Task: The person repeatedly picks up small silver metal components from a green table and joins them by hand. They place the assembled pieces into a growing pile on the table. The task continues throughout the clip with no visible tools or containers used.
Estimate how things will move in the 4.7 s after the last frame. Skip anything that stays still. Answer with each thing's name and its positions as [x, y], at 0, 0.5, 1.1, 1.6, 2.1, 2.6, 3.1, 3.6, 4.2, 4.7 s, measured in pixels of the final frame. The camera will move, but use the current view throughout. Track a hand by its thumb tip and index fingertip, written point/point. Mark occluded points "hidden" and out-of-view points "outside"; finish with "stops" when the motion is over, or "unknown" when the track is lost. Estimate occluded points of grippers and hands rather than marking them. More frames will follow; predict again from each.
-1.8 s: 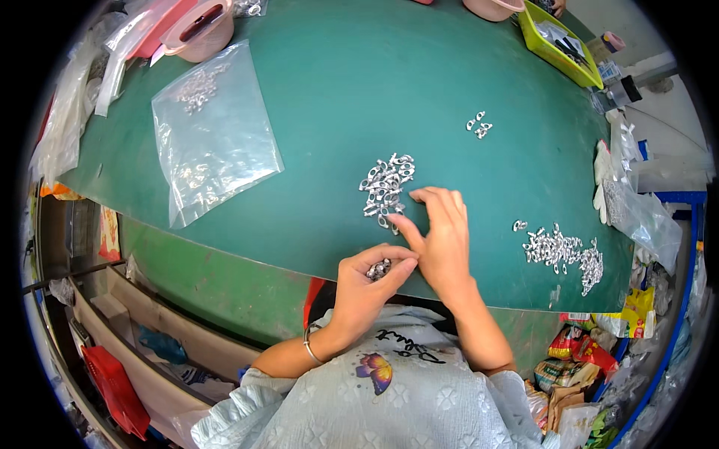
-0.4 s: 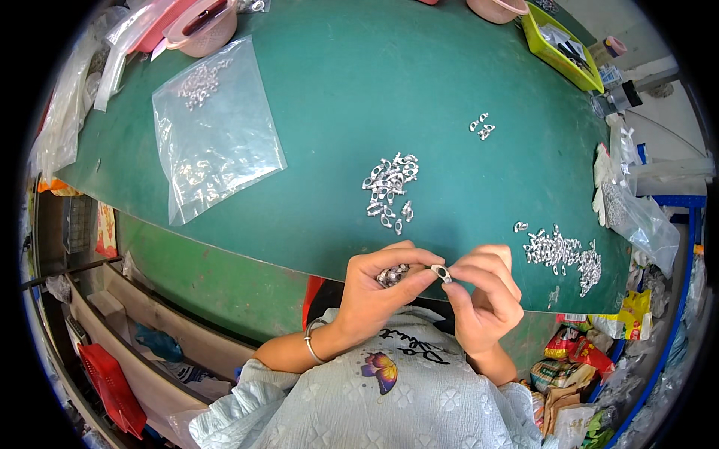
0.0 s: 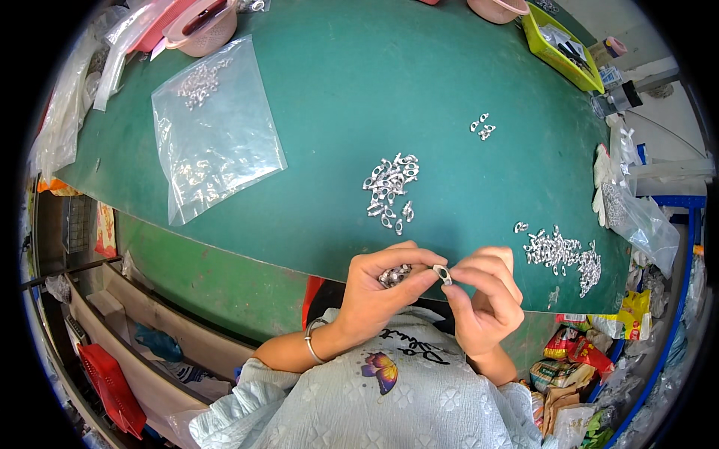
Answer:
handful of silver metal clasps: [393, 275] [392, 284] [394, 285] [401, 286] [407, 284] [410, 279] [404, 279] [405, 281] [407, 279] hidden
silver metal clasp: [443, 274] [448, 273] [447, 280] [450, 288] [448, 291] [443, 279] [452, 278] stops
left hand: [432, 276]/[439, 262] [434, 280]/[436, 265] [434, 282]/[441, 267] [437, 290]/[447, 279] [440, 290]/[451, 282] [433, 285]/[448, 278] [440, 284]/[447, 278] stops
right hand: [440, 281]/[454, 270] [449, 279]/[449, 265] [442, 292]/[457, 276] [436, 300]/[455, 280] [431, 299]/[453, 279] [433, 290]/[451, 270] [441, 286]/[455, 266] stops

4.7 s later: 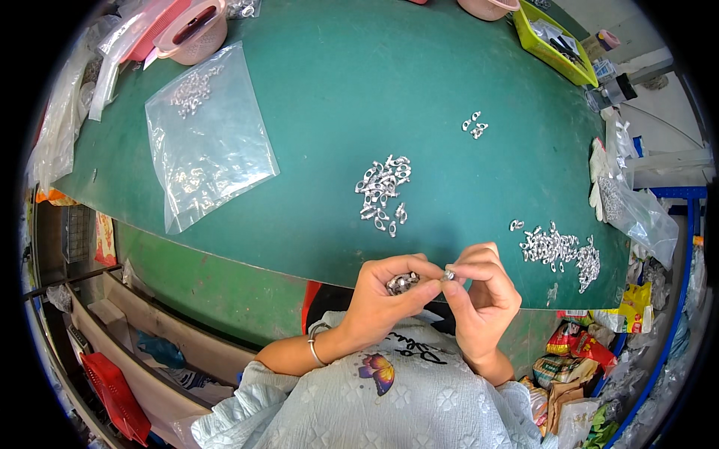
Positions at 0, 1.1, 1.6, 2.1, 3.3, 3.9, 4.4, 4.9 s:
handful of silver metal clasps: hidden [404, 285] [404, 285] hidden [356, 264] [381, 265] [386, 268] [388, 272]
silver metal clasp: [401, 212] [401, 212] [401, 212] [401, 212] [401, 212] [426, 261] [431, 265] [432, 273]
right hand: [437, 282]/[449, 271] [441, 279]/[448, 270] [441, 282]/[446, 272] [442, 282]/[446, 272] [403, 226]/[408, 201] [436, 264]/[426, 242] [434, 270]/[432, 253] [433, 284]/[435, 262]

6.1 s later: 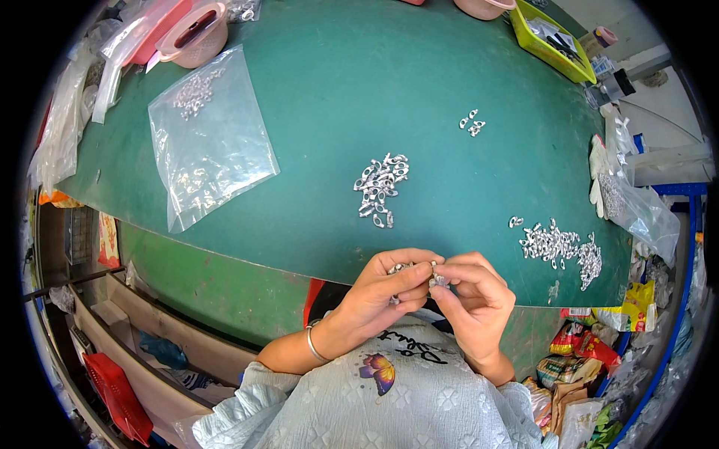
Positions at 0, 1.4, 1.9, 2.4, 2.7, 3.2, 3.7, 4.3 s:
handful of silver metal clasps: [397, 271] [415, 276] [406, 291] [402, 294] [402, 293] [401, 293] [398, 280] [361, 269]
silver metal clasp: [437, 277] [534, 214] [534, 214] [534, 214] [534, 214] [534, 214] [534, 214] hidden
silver metal clasp: hidden [463, 276] [457, 281] [453, 286] [452, 286] [452, 285] [471, 262] hidden
left hand: [422, 265]/[440, 259] [448, 278]/[454, 272] [448, 293]/[452, 273] [445, 297]/[449, 275] [444, 293]/[451, 274] [442, 291]/[448, 276] [436, 278]/[443, 261] [391, 260]/[395, 251]
right hand: [433, 289]/[438, 264] [462, 281]/[473, 261] [457, 289]/[463, 274] [454, 292]/[453, 277] [453, 293]/[452, 279] [450, 292]/[456, 278] [474, 271]/[481, 260] [504, 226]/[508, 217]

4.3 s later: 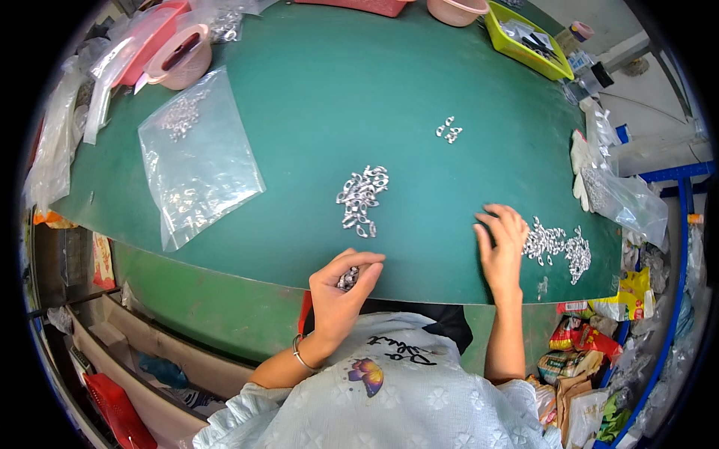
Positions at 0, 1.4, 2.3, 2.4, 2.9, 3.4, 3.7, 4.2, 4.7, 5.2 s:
handful of silver metal clasps: [348, 278] [353, 279] [377, 288] [378, 288] [353, 276] [343, 272] [349, 276] [366, 291] [369, 279] [374, 281]
silver metal clasp: hidden [424, 227] [420, 275] [422, 275] [457, 163] [454, 130] stops
silver metal clasp: hidden hidden hidden hidden hidden hidden [418, 221] [411, 269] [410, 275] [408, 283]
silver metal clasp: hidden hidden hidden hidden hidden hidden hidden [425, 267] [422, 276] [422, 286]
left hand: [376, 268]/[379, 259] [381, 269]/[385, 257] [416, 284]/[414, 267] [414, 283]/[414, 267] [383, 266]/[385, 255] [368, 258]/[370, 247] [375, 262]/[378, 251] [408, 281]/[404, 260] [403, 277]/[410, 267] [396, 280]/[413, 275]
right hand: [486, 227]/[490, 219] [432, 231]/[431, 222] [432, 273]/[428, 263] [432, 274]/[428, 262] [465, 166]/[469, 160] [409, 224]/[410, 203] [415, 230]/[418, 218] [415, 276]/[419, 259] [416, 282]/[416, 267] [414, 291]/[417, 276]

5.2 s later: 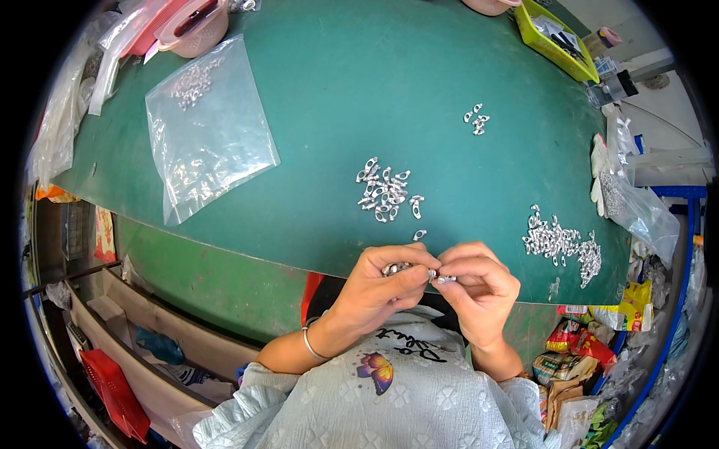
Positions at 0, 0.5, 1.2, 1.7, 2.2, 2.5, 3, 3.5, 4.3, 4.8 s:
handful of silver metal clasps: [395, 269] [397, 262] [390, 259] [405, 290] [407, 284] [410, 282] [387, 279] [376, 259] [396, 274] [394, 266]
silver metal clasp: [419, 235] [419, 235] [419, 235] [419, 235] [419, 235] [419, 235] [419, 235] [430, 250] [440, 270] [556, 248]
silver metal clasp: [431, 274] [446, 255] hidden hidden hidden hidden hidden hidden hidden hidden
silver metal clasp: [445, 278] [460, 262] [498, 242] [460, 280] [460, 287] [457, 287] hidden hidden hidden hidden
left hand: [419, 270]/[438, 266] [426, 255]/[437, 247] [425, 259]/[430, 245] [447, 290]/[452, 275] [444, 290]/[452, 277] [444, 286]/[452, 279] [389, 244]/[401, 261] [404, 256]/[409, 247] [432, 276]/[435, 263] [424, 265]/[426, 259]
right hand: [435, 282]/[441, 267] [450, 265]/[460, 251] [497, 249]/[500, 239] [458, 285]/[460, 270] [455, 297]/[469, 281] [450, 294]/[466, 283] [440, 260]/[445, 244] [429, 256]/[433, 245] [441, 278]/[446, 266] [556, 253]/[561, 250]

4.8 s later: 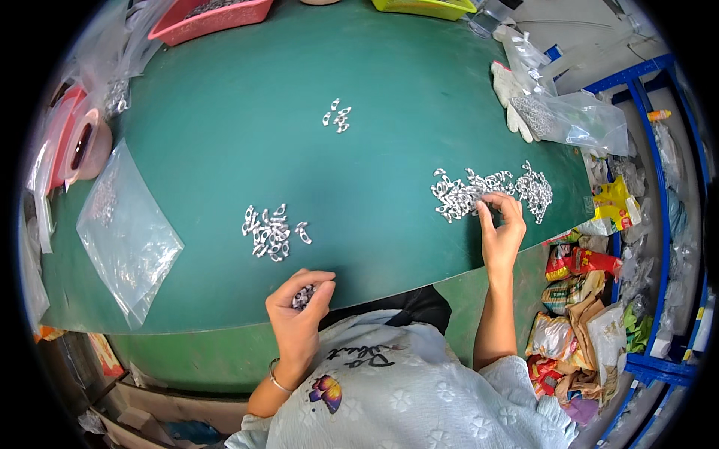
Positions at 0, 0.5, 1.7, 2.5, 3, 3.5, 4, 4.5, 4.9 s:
handful of silver metal clasps: [302, 297] [310, 293] [334, 301] [333, 318] [333, 317] [332, 313] [327, 307] [275, 283] [262, 285]
silver metal clasp: hidden [456, 198] [382, 286] [384, 298] [382, 299] [380, 296] [372, 291] [252, 28] hidden
left hand: [331, 285]/[330, 279] [337, 281]/[336, 274] [372, 292]/[370, 275] [376, 303]/[374, 288] [374, 306]/[369, 295] [370, 304]/[365, 292] [364, 296]/[357, 284] [301, 265]/[299, 259] [281, 270]/[281, 264]
right hand: [484, 206]/[488, 201] [461, 204]/[463, 196] [381, 300]/[381, 276] [380, 305]/[383, 288] [378, 310]/[376, 290] [378, 308]/[375, 289] [370, 297]/[366, 282] [267, 40]/[267, 43] [307, 179]/[290, 161]

